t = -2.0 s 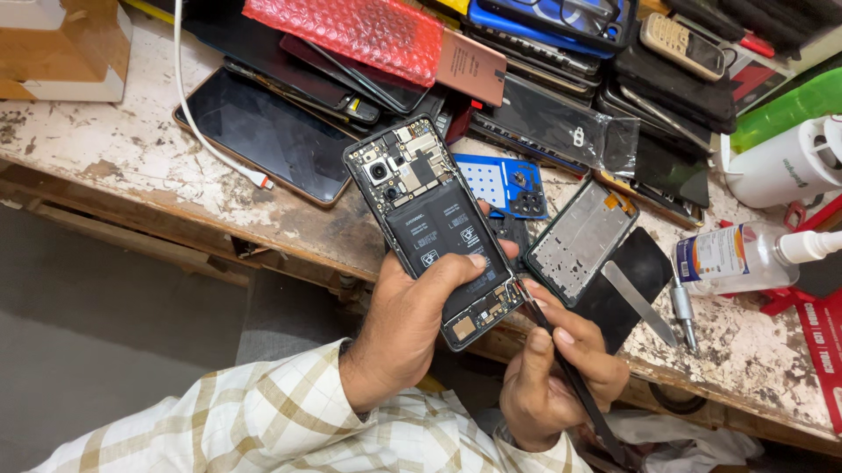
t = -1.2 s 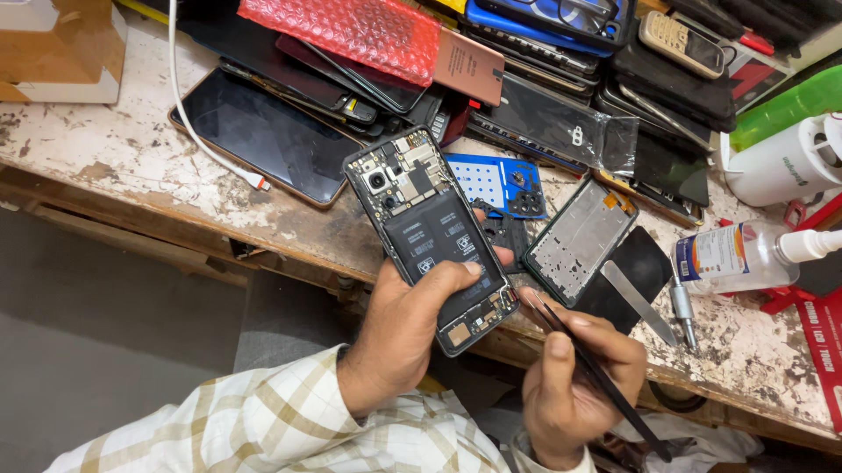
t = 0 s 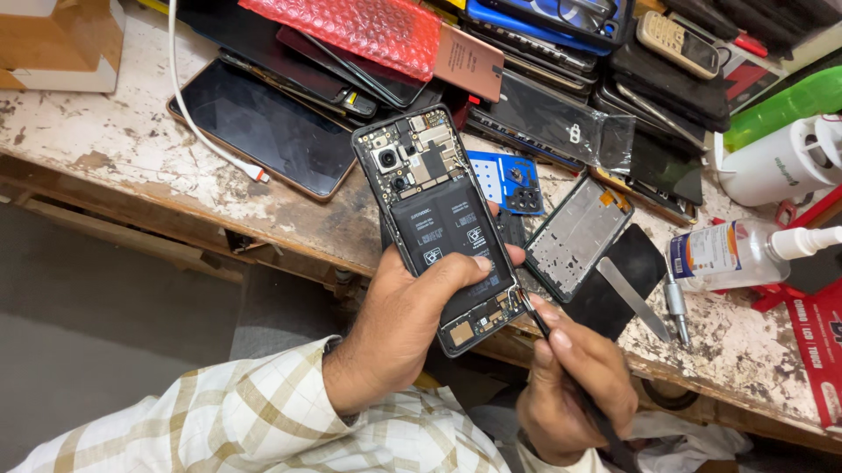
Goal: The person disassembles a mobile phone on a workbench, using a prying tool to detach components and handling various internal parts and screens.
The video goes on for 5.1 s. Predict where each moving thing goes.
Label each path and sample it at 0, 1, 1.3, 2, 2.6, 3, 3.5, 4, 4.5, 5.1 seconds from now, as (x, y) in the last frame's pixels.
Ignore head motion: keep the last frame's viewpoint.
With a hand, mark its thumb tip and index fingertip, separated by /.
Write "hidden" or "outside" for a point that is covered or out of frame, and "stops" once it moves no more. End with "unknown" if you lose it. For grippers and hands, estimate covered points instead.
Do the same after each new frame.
opened smartphone with exposed battery: (437, 231) (431, 232) (423, 230) (409, 271) (401, 388) (402, 386) (400, 395) (390, 404) (408, 413) (407, 415)
black tweezers: (579, 384) (625, 379) (587, 363) (553, 337) (553, 369) (576, 399) (600, 369) outside (585, 395) (614, 428)
left hand: (475, 263)/(492, 216) (470, 264)/(486, 213) (463, 269)/(475, 213) (449, 329)/(438, 225) (442, 367)/(438, 361) (448, 366)/(433, 362) (454, 357)/(418, 372) (447, 364)/(411, 382) (475, 384)/(456, 382) (476, 378)/(463, 379)
right hand: (539, 334)/(556, 331) (587, 325)/(598, 309) (546, 314)/(551, 294) (502, 307)/(520, 274) (495, 341)/(497, 310) (538, 349)/(535, 333) (553, 363)/(541, 346) outside (570, 403)/(577, 382) (547, 402)/(576, 395)

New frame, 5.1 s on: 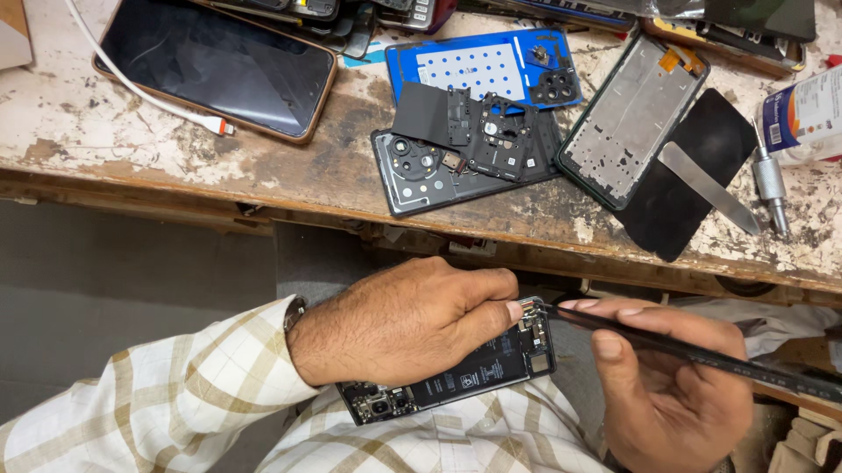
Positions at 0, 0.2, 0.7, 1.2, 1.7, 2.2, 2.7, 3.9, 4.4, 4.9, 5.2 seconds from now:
black tweezers: (691, 351) (691, 344) (654, 272) (642, 279) (682, 307) (682, 340) (680, 321) (681, 319) (683, 340) (681, 336) (668, 303)
right hand: (604, 328)/(639, 317) (604, 323)/(637, 309) (605, 285)/(611, 270) (603, 286)/(606, 272) (616, 307)/(642, 280) (596, 318)/(627, 307) (602, 309)/(631, 292) (599, 307)/(629, 297) (599, 317)/(632, 310) (596, 318)/(629, 304) (598, 302)/(623, 284)

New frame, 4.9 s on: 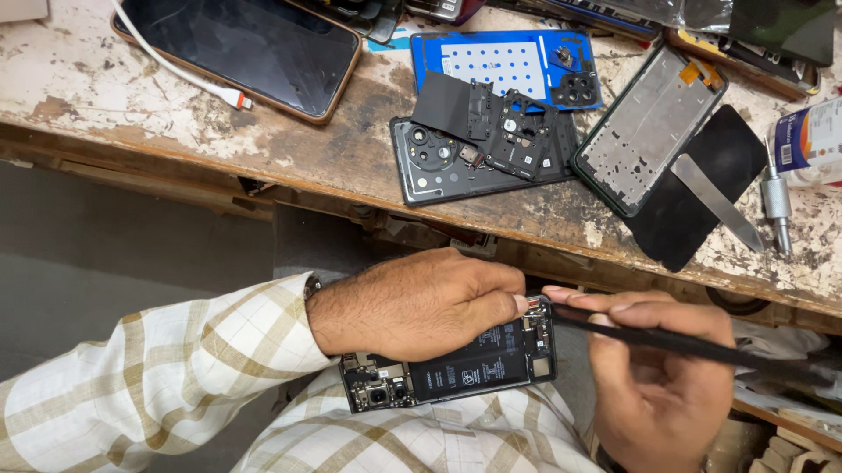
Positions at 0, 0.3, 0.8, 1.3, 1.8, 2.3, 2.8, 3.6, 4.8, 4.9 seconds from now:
black tweezers: (684, 344) (672, 311) (663, 305) (658, 309) (641, 301) (676, 329) (666, 324) (649, 313) (631, 318) (628, 318)
right hand: (599, 321)/(634, 310) (602, 306)/(629, 290) (595, 309)/(615, 291) (593, 306)/(614, 292) (596, 302)/(611, 289) (600, 320)/(624, 308) (591, 318)/(615, 308) (591, 311)/(611, 300) (589, 314)/(604, 308) (586, 314)/(604, 306)

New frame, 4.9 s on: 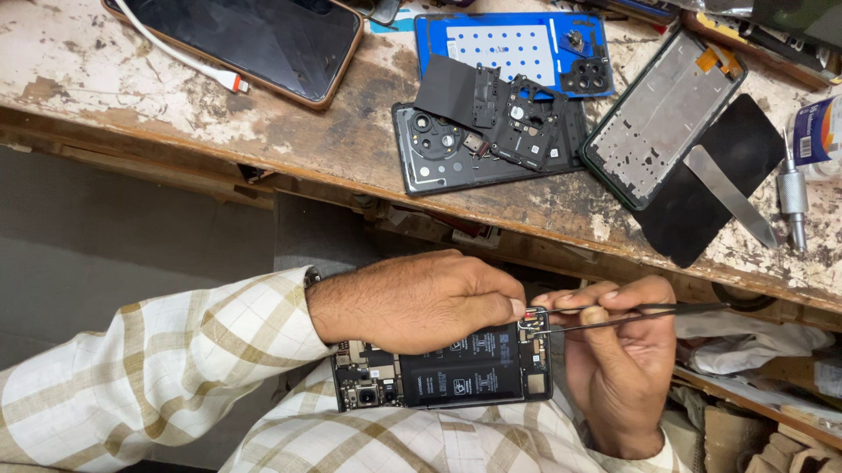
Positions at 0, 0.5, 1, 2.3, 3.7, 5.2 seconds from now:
black tweezers: (634, 314) (668, 330) (679, 353) (654, 306) (697, 321) (638, 307)
left hand: (518, 307)/(515, 323) (515, 310)/(504, 324) (518, 310)/(505, 322) (518, 308)/(497, 324) (522, 315)/(490, 321) (519, 319)/(486, 324)
right hand: (591, 309)/(609, 301) (622, 319)/(648, 308) (606, 332)/(624, 322) (598, 306)/(614, 293) (637, 311)/(664, 301) (606, 301)/(615, 289)

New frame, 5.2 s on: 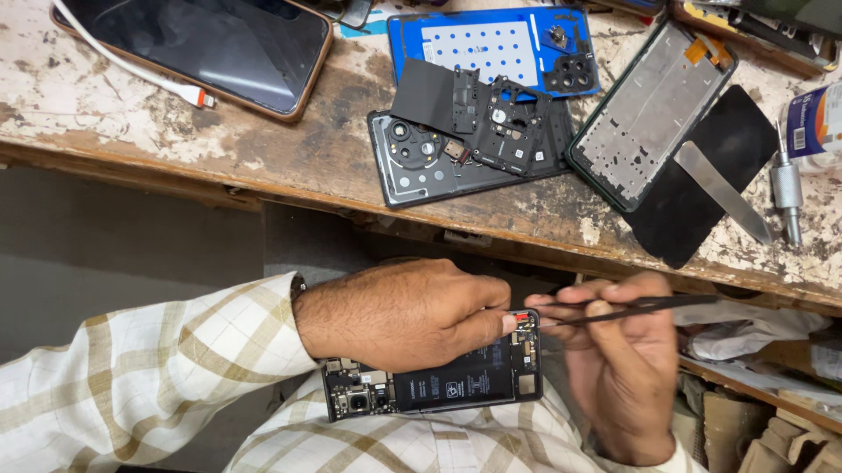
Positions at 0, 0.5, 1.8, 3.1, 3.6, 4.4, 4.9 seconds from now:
opened smartphone with exposed battery: (432, 368) (430, 369) (431, 364) (431, 357) stops
black tweezers: (631, 309) (647, 308) (642, 297) (583, 111) (649, 107) (562, 261) (538, 266)
small red phone part: (522, 318) (520, 318) (518, 311) hidden (555, 134) stops
left hand: (509, 329)/(476, 333) (509, 331)/(476, 334) (510, 327)/(480, 327) (500, 316)/(481, 318) (487, 293)/(486, 301) (488, 297)/(484, 299) (491, 312)/(480, 308)
right hand: (598, 304)/(608, 291) (600, 307)/(611, 293) (595, 326)/(578, 297) (576, 137)/(580, 116) (621, 131)/(620, 117) (528, 299)/(526, 259) (509, 302)/(514, 286)

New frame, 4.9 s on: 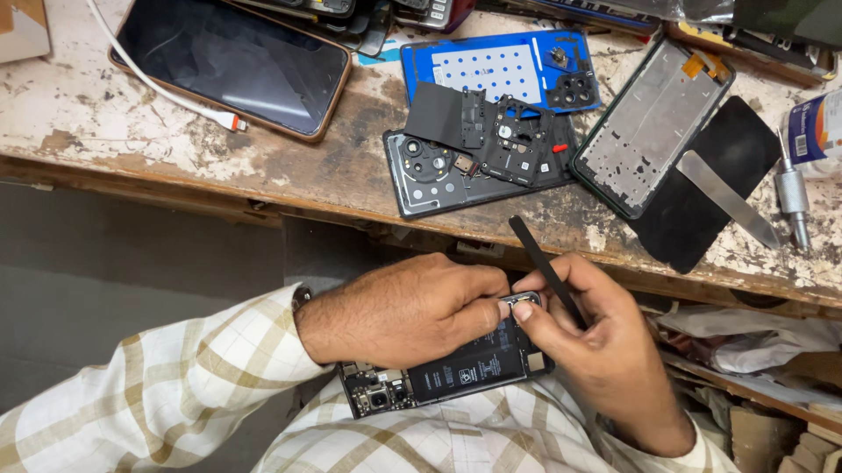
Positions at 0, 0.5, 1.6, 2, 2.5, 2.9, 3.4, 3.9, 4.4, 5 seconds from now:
opened smartphone with exposed battery: (443, 357) (443, 355) (441, 359) (442, 358) (444, 357) (543, 187) (533, 141) (525, 130) (481, 148) (500, 196)
black tweezers: (549, 273) (547, 275) (543, 279) (545, 282) (545, 285) (685, 236) (693, 182) (719, 166) (719, 205) hidden
left hand: (502, 317)/(492, 314) (501, 311)/(488, 313) (499, 310)/(487, 314) (500, 309)/(485, 316) (505, 312)/(494, 316) (420, 179)/(508, 146) (512, 169)/(498, 73) (507, 150)/(502, 70) (461, 105)/(508, 93) (452, 101)/(632, 174)
right hand: (521, 309)/(525, 293) (524, 314)/(523, 294) (530, 309)/(519, 294) (522, 323)/(519, 293) (530, 314)/(523, 299) (640, 261)/(641, 244) (721, 203)/(697, 193) (717, 180)/(732, 178) (710, 185)/(721, 194) (666, 192)/(679, 168)

